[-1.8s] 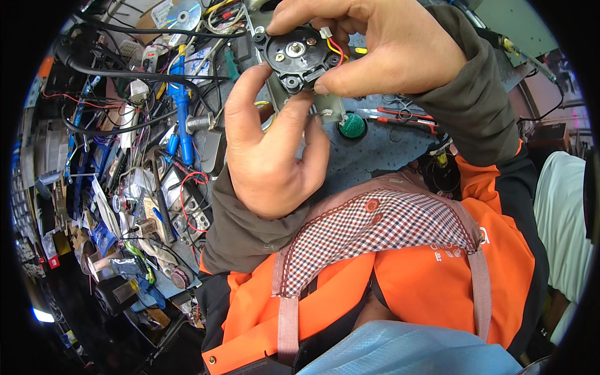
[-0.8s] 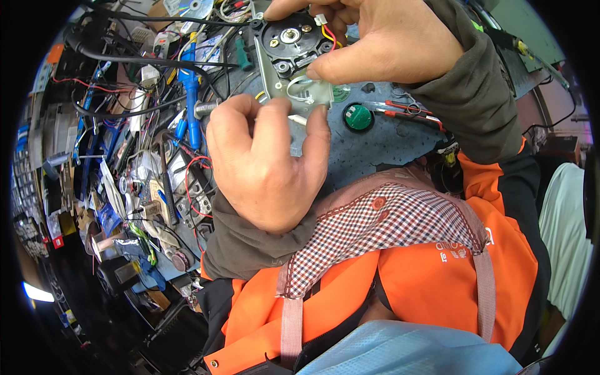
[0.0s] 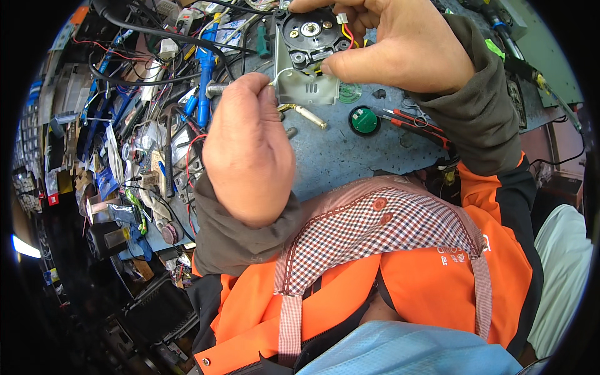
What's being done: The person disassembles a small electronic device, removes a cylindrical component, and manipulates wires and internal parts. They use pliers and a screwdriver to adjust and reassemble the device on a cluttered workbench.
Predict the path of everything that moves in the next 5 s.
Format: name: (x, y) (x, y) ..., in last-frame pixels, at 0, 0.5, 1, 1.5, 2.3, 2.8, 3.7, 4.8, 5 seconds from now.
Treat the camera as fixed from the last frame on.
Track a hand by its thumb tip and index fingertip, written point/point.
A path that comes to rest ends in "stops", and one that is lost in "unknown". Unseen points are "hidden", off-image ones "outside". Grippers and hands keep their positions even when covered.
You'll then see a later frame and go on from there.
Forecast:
black round motor with red and yellow wires: (311, 34) (311, 40) (314, 41) (321, 39) (326, 36) (328, 58) (332, 46) (335, 46) (340, 38)
silver metal housing with black handle: (306, 47) (308, 46) (310, 46) (313, 47) (323, 41) (328, 54) stops
left hand: (268, 97)/(263, 84) (302, 129)/(315, 110) (309, 124)/(316, 113) (309, 130)/(320, 105) (327, 91)/(292, 9) (349, 100)/(297, 11) (311, 106)/(307, 77) (315, 108)/(317, 84) (308, 108)/(314, 85)
right hand: (334, 56)/(306, 5) (336, 65)/(302, 8) (332, 57)/(307, 7) (336, 65)/(321, 16) (333, 66)/(330, 18) (340, 89)/(343, 45) (339, 75)/(350, 36) (343, 73)/(356, 39) (346, 69)/(363, 35)

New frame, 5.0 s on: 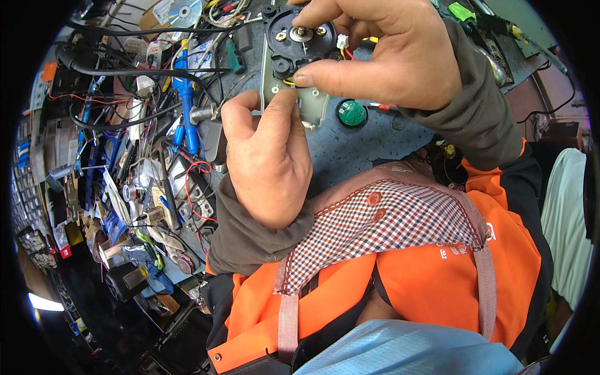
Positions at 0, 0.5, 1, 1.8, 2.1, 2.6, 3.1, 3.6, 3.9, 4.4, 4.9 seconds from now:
black round motor with red and yellow wires: (300, 38) (295, 52) (302, 64) (303, 83) (303, 92) (300, 87) (275, 71) (279, 58) (279, 56) (233, 41) (185, 55)
silver metal housing with black handle: (291, 56) (292, 56) (300, 58) (293, 59) (289, 70) (283, 62) (261, 58) (266, 44) (266, 41) (215, 40) (187, 53)
left hand: (290, 115)/(290, 91) (286, 117)/(289, 92) (294, 112)/(290, 101) (288, 69)/(307, 38) (276, 76)/(302, 40) (282, 79)/(301, 36) (252, 55)/(263, 41) (261, 45)/(264, 14) (266, 45)/(259, 8) (204, 41)/(209, 31) (164, 57)/(197, 18)
right hand: (315, 68)/(323, 29) (308, 71)/(317, 40) (307, 77)/(295, 38) (319, 106)/(291, 49) (325, 113)/(286, 55) (324, 103)/(280, 56) (314, 80)/(285, 53) (303, 47)/(287, 42) (297, 64)/(302, 46) (326, 10)/(329, 4) (397, 73)/(394, 60)

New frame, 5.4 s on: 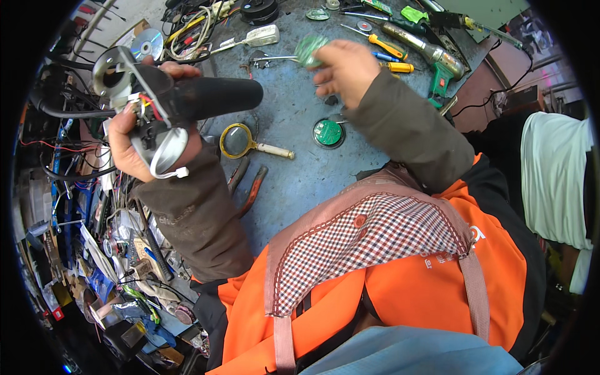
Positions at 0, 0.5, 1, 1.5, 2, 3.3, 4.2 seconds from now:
black round motor with red and yellow wires: (146, 117) (145, 123) (154, 118) (153, 118) (151, 120) (139, 131) (203, 94)
silver metal housing with black handle: (142, 103) (140, 108) (149, 104) (148, 105) (147, 107) (142, 111) (197, 87)
pale green round circuit board: (311, 52) outside (304, 2) outside (299, 5) hidden hidden
left hand: (120, 117)/(155, 58) (119, 118)/(147, 64) (130, 111)/(158, 60) (128, 112)/(160, 60) (126, 114)/(157, 63) (116, 118)/(162, 59) (178, 83)/(210, 51)
right hand: (311, 53)/(309, 53) outside outside outside outside/(305, 2) (358, 131)/(355, 122) (279, 47)/(278, 48)

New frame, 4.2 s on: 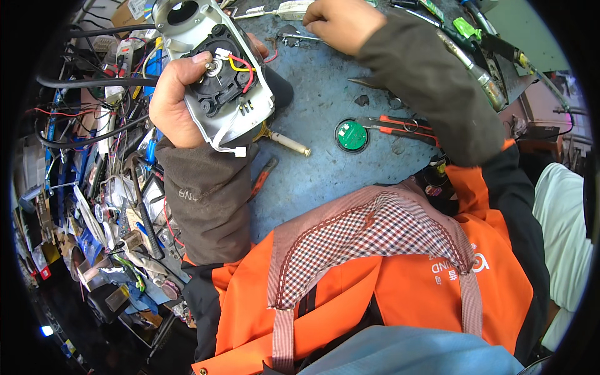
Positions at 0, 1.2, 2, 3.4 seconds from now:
black round motor with red and yellow wires: (217, 73) (241, 81) (211, 75) (289, 87)
silver metal housing with black handle: (212, 64) (231, 64) (206, 66) (269, 65)
left hand: (188, 59)/(234, 21) (218, 69)/(251, 29) (184, 66)/(226, 29) (266, 75)/(270, 23)
right hand: (315, 27)/(313, 28) (290, 30)/(287, 23) (296, 41)/(291, 38) (299, 41)/(283, 34)

